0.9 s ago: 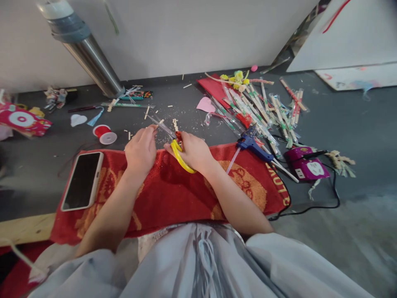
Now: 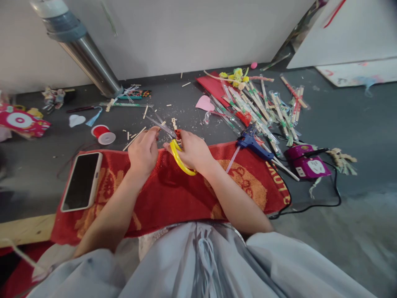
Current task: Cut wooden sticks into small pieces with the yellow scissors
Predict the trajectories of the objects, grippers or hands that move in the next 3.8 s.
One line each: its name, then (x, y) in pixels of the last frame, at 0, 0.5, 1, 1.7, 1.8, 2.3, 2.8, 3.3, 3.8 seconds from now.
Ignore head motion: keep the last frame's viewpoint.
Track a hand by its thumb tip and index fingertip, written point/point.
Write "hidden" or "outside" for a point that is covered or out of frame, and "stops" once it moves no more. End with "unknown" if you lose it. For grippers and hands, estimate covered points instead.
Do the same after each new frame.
long wooden stick: (139, 136) (139, 136) (154, 124) (141, 127) (141, 127) (141, 127) (141, 127) (149, 128) (132, 142)
left hand: (153, 136)/(160, 130) (154, 136)/(161, 133) (165, 141)/(166, 129) (192, 172)/(174, 126) (192, 172)/(174, 126) (195, 170)/(174, 127) (196, 169)/(173, 128) (162, 139)/(154, 122) (150, 134)/(154, 144)
right hand: (163, 144)/(176, 139) (166, 144)/(180, 142) (170, 135)/(180, 137) (162, 139)/(169, 143) (161, 139)/(169, 143) (161, 139)/(167, 147) (159, 137)/(167, 145) (166, 137)/(177, 132) (158, 147)/(171, 134)

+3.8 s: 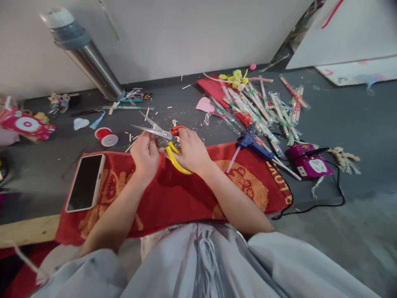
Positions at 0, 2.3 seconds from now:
long wooden stick: (135, 143) (141, 131)
left hand: (152, 135)/(156, 145) (197, 167)/(176, 133)
right hand: (159, 148)/(172, 135) (160, 142)/(170, 151)

